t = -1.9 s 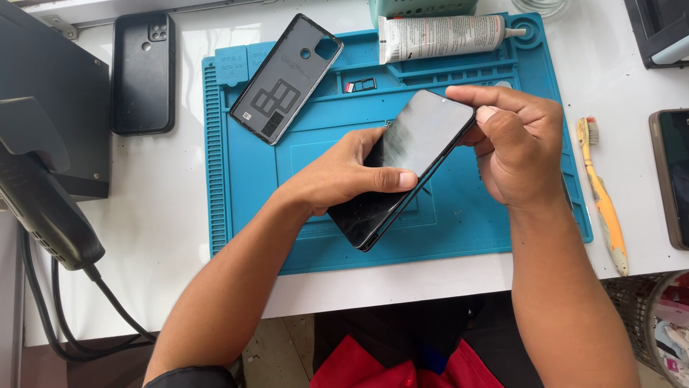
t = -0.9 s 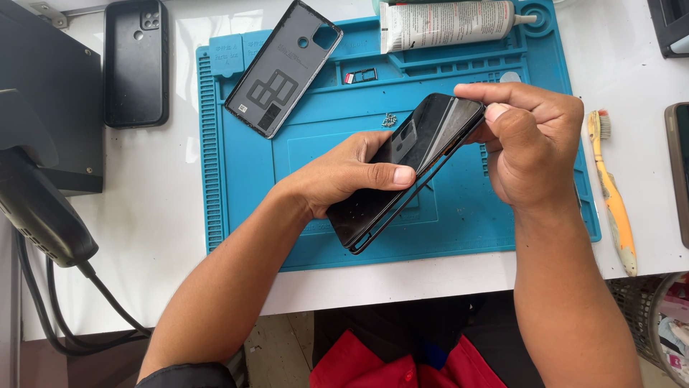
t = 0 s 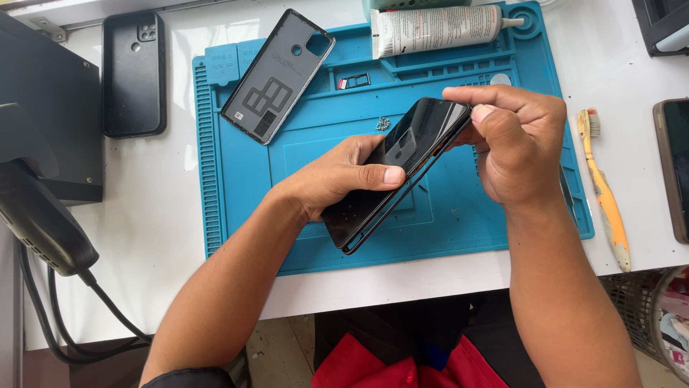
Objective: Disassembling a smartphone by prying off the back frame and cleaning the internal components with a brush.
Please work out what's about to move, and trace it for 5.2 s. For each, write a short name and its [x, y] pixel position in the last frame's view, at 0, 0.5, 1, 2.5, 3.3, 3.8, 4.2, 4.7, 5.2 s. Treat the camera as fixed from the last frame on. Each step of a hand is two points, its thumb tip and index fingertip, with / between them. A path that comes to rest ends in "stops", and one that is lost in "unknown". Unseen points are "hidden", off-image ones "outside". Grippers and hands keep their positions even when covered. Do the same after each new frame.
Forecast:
black inner phone frame: [411, 184] [408, 182] [415, 173] stops
left hand: [396, 174]/[406, 168] [398, 174]/[406, 167] [404, 164]/[411, 150] [404, 161]/[407, 154] stops
right hand: [480, 112]/[449, 90] [473, 110]/[445, 87] [435, 150]/[432, 78] [428, 155]/[430, 77] stops

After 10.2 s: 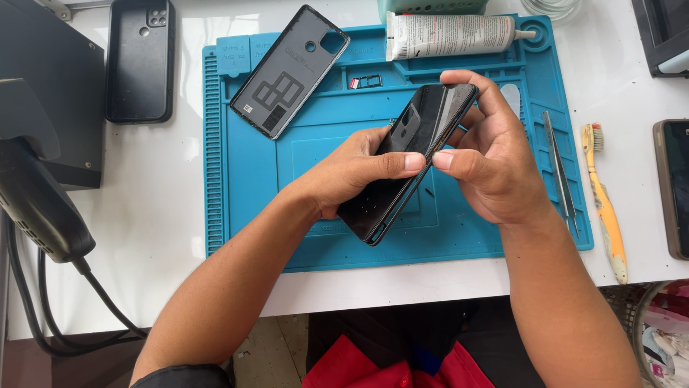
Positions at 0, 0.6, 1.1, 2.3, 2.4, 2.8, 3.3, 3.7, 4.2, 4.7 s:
right hand: [441, 156]/[445, 81] [442, 155]/[446, 80] [441, 155]/[445, 81] [440, 154]/[445, 80] [442, 155]/[445, 81] [441, 155]/[444, 81] [451, 146]/[445, 82] stops

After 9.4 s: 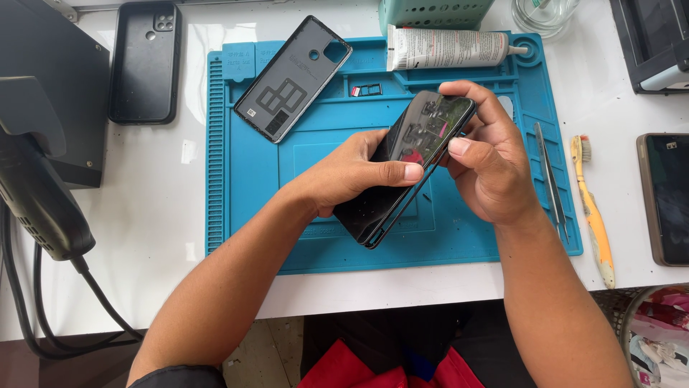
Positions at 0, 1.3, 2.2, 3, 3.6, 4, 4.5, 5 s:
left hand: [419, 170]/[415, 162] [419, 169]/[421, 155] [412, 172]/[413, 167] [417, 169]/[422, 156] [417, 171]/[414, 160] [418, 171]/[413, 162] [418, 171]/[415, 161] [426, 187]/[420, 149]
right hand: [454, 144]/[443, 91] [453, 144]/[443, 95] [457, 145]/[446, 87] [453, 146]/[444, 92] [453, 146]/[443, 90] [452, 147]/[441, 90] [452, 146]/[443, 91] [469, 137]/[447, 87]

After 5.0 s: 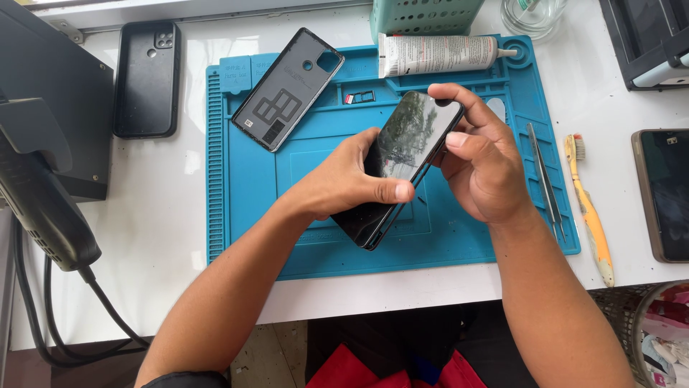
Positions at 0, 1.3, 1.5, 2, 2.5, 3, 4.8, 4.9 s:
black smartphone: [397, 165] [397, 145] [382, 138] [360, 119] [355, 116] [354, 119] [384, 139] [376, 145]
black inner phone frame: [417, 182] [420, 164] [410, 148] [383, 124] [376, 121] [372, 122] [409, 138] [419, 137]
left hand: [410, 188]/[409, 151] [402, 182]/[403, 108] [385, 164]/[381, 101] [370, 139]/[370, 122] [363, 133]/[364, 125] [363, 133]/[356, 133] [386, 170]/[399, 119] [381, 173]/[393, 132]
right hand: [453, 138]/[431, 90] [449, 124]/[446, 89] [469, 111]/[458, 80] [439, 148]/[433, 145] [423, 196]/[428, 195] [423, 199]/[417, 192] [613, 287]/[604, 292] [537, 284]/[533, 268]

